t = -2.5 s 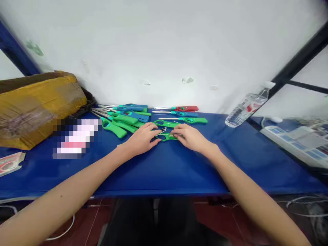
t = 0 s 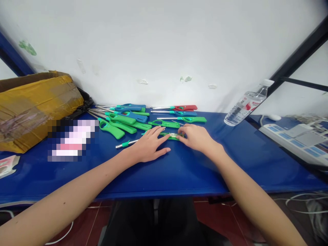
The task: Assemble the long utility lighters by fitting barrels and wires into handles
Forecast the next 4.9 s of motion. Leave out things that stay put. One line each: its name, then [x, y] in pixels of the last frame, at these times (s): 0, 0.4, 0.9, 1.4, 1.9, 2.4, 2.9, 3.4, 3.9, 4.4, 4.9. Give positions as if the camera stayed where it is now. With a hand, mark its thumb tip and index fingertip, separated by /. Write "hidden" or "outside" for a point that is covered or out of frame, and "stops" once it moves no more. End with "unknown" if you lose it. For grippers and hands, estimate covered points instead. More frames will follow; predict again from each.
left hand: [170, 150]/[170, 136] [169, 148]/[167, 134] [166, 143]/[166, 132] [165, 142]/[164, 131] [159, 137]/[159, 128] [160, 138]/[160, 130] [162, 142]/[164, 135] [161, 138]/[163, 134] [151, 138]/[147, 136] [149, 140]/[145, 140] [149, 133]/[146, 135]
right hand: [178, 136]/[180, 135] [178, 136]/[172, 137] [177, 133]/[173, 134] [176, 133]/[173, 134] [170, 144]/[174, 138] [174, 136]/[173, 133] [172, 133]/[172, 131] [172, 133]/[171, 132] [171, 134]/[170, 133] stops

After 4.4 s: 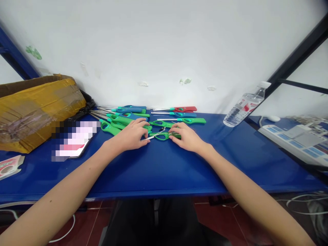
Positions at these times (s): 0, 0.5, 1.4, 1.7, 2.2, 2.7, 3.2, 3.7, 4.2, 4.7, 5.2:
left hand: [149, 141]/[145, 141] [149, 134]/[146, 136] [152, 135]/[152, 132] [156, 135]/[157, 129] [155, 134]/[155, 135] [155, 136]/[154, 137] [156, 134]/[154, 136] [156, 133]/[155, 135] [154, 130]/[154, 132] [149, 134]/[147, 134] [146, 136]/[144, 137]
right hand: [170, 136]/[168, 134] [170, 137]/[167, 135] [172, 128]/[164, 129] [172, 127]/[165, 129] [170, 129]/[167, 131] [171, 127]/[168, 129] [175, 130]/[170, 131] [171, 132]/[168, 134] [173, 129]/[167, 130] [173, 129]/[167, 131] [173, 135]/[170, 134]

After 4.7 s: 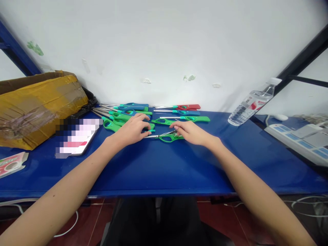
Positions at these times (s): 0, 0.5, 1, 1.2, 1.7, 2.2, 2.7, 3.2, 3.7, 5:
small teal trigger piece: [152, 131] [152, 131] [152, 131] [152, 131] [152, 131] [152, 131] [159, 124] [170, 121] hidden hidden
left hand: [151, 132]/[149, 132] [149, 134]/[146, 135] [151, 132]/[155, 128] [151, 132]/[156, 130] [152, 133]/[155, 130] [150, 134]/[155, 131] [159, 126]/[165, 121] [170, 124]/[176, 113] [160, 127]/[164, 123] [165, 126]/[164, 125]
right hand: [176, 127]/[170, 129] [176, 133]/[172, 133] [174, 132]/[171, 131] [174, 132]/[170, 131] [173, 133]/[170, 132] [174, 131]/[171, 131] [172, 128]/[169, 126] [173, 119]/[171, 123] [171, 130]/[168, 131] [172, 131]/[170, 130]

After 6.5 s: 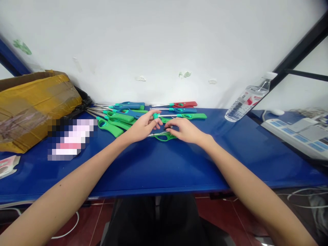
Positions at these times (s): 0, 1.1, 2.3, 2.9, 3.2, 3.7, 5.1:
small teal trigger piece: [156, 116] [160, 127] [162, 129] [161, 129] [161, 129] [163, 127] [164, 127]
left hand: [159, 120]/[162, 114] [159, 130]/[164, 125] [163, 131]/[165, 128] [162, 129]/[167, 128] [164, 133]/[168, 130] [163, 129]/[163, 127] [163, 130]/[166, 125]
right hand: [168, 130]/[165, 130] [171, 129]/[164, 130] [169, 129]/[164, 128] [169, 129]/[164, 128] [169, 128]/[165, 129] [169, 127]/[163, 119] [171, 129]/[169, 130]

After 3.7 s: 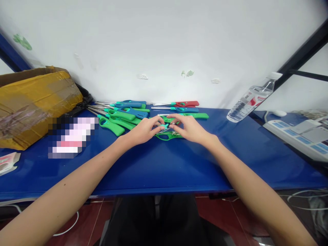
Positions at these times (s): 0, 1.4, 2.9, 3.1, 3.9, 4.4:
right hand: [171, 126]/[165, 118] [173, 128]/[170, 129] [173, 130]/[171, 131] [174, 130]/[172, 129] stops

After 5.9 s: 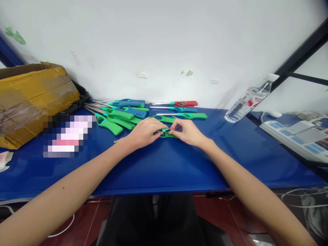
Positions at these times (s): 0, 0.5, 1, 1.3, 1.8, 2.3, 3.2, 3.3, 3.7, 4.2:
left hand: [162, 132]/[168, 130] [163, 132]/[167, 129] [164, 130]/[168, 125] [162, 133]/[168, 128] [162, 133]/[168, 127] [161, 136]/[167, 128] [161, 134]/[165, 130] [161, 135]/[164, 128] [152, 136]/[156, 130] [151, 131]/[155, 133]
right hand: [170, 132]/[172, 132] [169, 131]/[172, 131] [170, 130]/[173, 130] [169, 132]/[171, 133] [169, 132]/[170, 131] [169, 134]/[170, 135] [168, 134]/[168, 134] [168, 134]/[168, 132] [165, 137]/[158, 130] [165, 136]/[161, 132]

